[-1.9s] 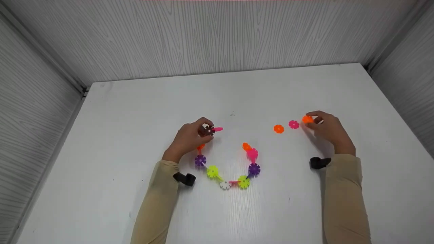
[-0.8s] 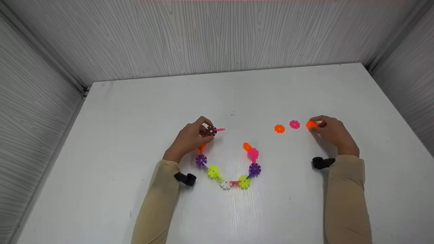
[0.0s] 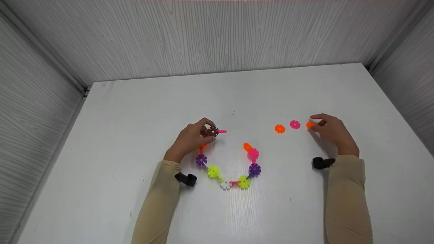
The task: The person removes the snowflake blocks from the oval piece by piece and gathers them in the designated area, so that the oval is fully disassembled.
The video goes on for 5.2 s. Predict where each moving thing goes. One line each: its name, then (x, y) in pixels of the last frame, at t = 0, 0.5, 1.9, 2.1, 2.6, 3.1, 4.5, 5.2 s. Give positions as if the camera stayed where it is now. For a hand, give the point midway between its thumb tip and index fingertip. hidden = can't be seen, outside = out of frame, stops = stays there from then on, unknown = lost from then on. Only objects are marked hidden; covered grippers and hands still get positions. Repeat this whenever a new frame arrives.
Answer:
multicolored snowflake block chain: (244, 182) (245, 184) (246, 190) (246, 192) (247, 196) (249, 197) (246, 201) (234, 190)
pink snowflake block: (222, 131) (223, 132) (230, 135) (231, 135) (235, 137) (236, 138) (240, 133) (270, 115)
brown snowflake block: (213, 131) (215, 132) (221, 133) (223, 135) (224, 136) (225, 137) (230, 134) (209, 125)
orange snowflake block: (203, 146) (204, 147) (208, 148) (210, 150) (212, 151) (213, 152) (216, 147) (199, 142)
left hand: (212, 131) (214, 131) (221, 133) (222, 133) (225, 135) (226, 136) (228, 131) (209, 123)
right hand: (306, 119) (292, 113) (237, 131) (232, 135) (230, 137) (232, 137) (237, 131) (268, 112)

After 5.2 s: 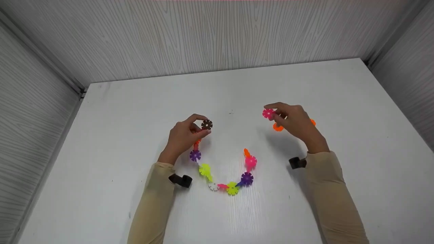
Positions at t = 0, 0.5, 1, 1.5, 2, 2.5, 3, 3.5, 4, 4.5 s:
multicolored snowflake block chain: (233, 189) (232, 189) (233, 190) (233, 190) (234, 191) (234, 191) (234, 191) (234, 192) (235, 195) (235, 197)
pink snowflake block: (268, 113) (275, 116) (277, 122) (277, 126) (277, 129) (277, 131) (277, 132) stops
brown snowflake block: (207, 125) (209, 126) (210, 127) (211, 127) (212, 128) (212, 128) (212, 129) (212, 130) (217, 132) (220, 132)
orange snowflake block: (197, 142) (197, 137) (198, 137) (199, 138) (199, 138) (199, 138) (200, 139) (200, 139) (204, 140) (206, 139)
left hand: (206, 123) (207, 124) (208, 125) (209, 126) (209, 127) (210, 127) (210, 128) (211, 128) (214, 130) (215, 131)
right hand: (266, 110) (273, 112) (275, 116) (277, 121) (277, 125) (276, 125) (277, 126) (275, 130) (268, 122) (248, 124)

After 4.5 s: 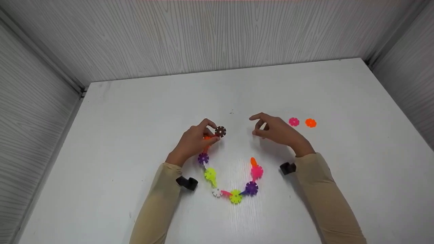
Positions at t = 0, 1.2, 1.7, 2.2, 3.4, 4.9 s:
multicolored snowflake block chain: (235, 197) (234, 202) (230, 202) (229, 200) (228, 200) (226, 198)
brown snowflake block: (220, 131) (232, 136) (235, 135) (251, 128) (282, 123) (295, 132)
orange snowflake block: (207, 139) (216, 139) (214, 138) (212, 137) (216, 140) (218, 137)
left hand: (215, 131) (225, 135) (224, 134) (223, 133) (221, 137) (220, 136)
right hand: (248, 124) (229, 135) (232, 135) (247, 127) (279, 118) (293, 126)

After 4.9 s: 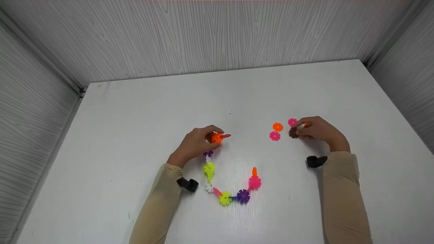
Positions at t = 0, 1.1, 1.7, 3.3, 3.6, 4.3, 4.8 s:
multicolored snowflake block chain: (225, 199) (225, 199) (225, 198) (225, 202) (225, 200) (224, 195) (216, 186)
red snowflake block: (226, 136) (229, 136) (230, 136) (235, 136) (237, 135) (240, 129) (276, 115)
orange snowflake block: (217, 138) (220, 138) (221, 137) (225, 138) (225, 136) (218, 130) (204, 125)
left hand: (219, 137) (219, 136) (220, 136) (224, 136) (224, 134) (214, 128) (203, 123)
right hand: (292, 127) (276, 118) (246, 126) (232, 136) (233, 135) (241, 129) (273, 114)

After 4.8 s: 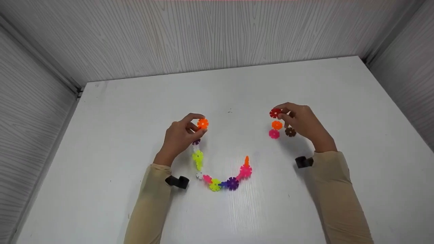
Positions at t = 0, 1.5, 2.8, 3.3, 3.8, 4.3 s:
multicolored snowflake block chain: (215, 185) (214, 189) (209, 195) (209, 199) (211, 197) (207, 194)
red snowflake block: (275, 113) (284, 143) hidden (285, 143) stops
orange snowflake block: (203, 124) (207, 128) (227, 136) (233, 140) (235, 138) (252, 128)
left hand: (201, 122) (207, 127) (221, 135) stops
right hand: (272, 112) (284, 135) (239, 131) (229, 138) (233, 137) (249, 127)

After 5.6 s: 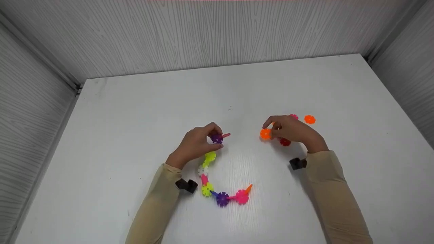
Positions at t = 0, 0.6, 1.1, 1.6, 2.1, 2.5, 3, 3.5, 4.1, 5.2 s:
multicolored snowflake block chain: (207, 190) (208, 188) (206, 185) (206, 185) (206, 185) (208, 188) (196, 177) stops
red snowflake block: (226, 136) (226, 134) (227, 134) (230, 135) (232, 134) (235, 135) (262, 111) (272, 109) (263, 121) (260, 131)
left hand: (219, 139) (219, 136) (219, 136) (221, 136) (223, 135) (225, 136) (209, 126) (210, 124) (211, 125) (213, 128)
right hand: (265, 129) (270, 136) (269, 133) (244, 131) (232, 132) (232, 134) (260, 113) (269, 106) (263, 116) (260, 124)

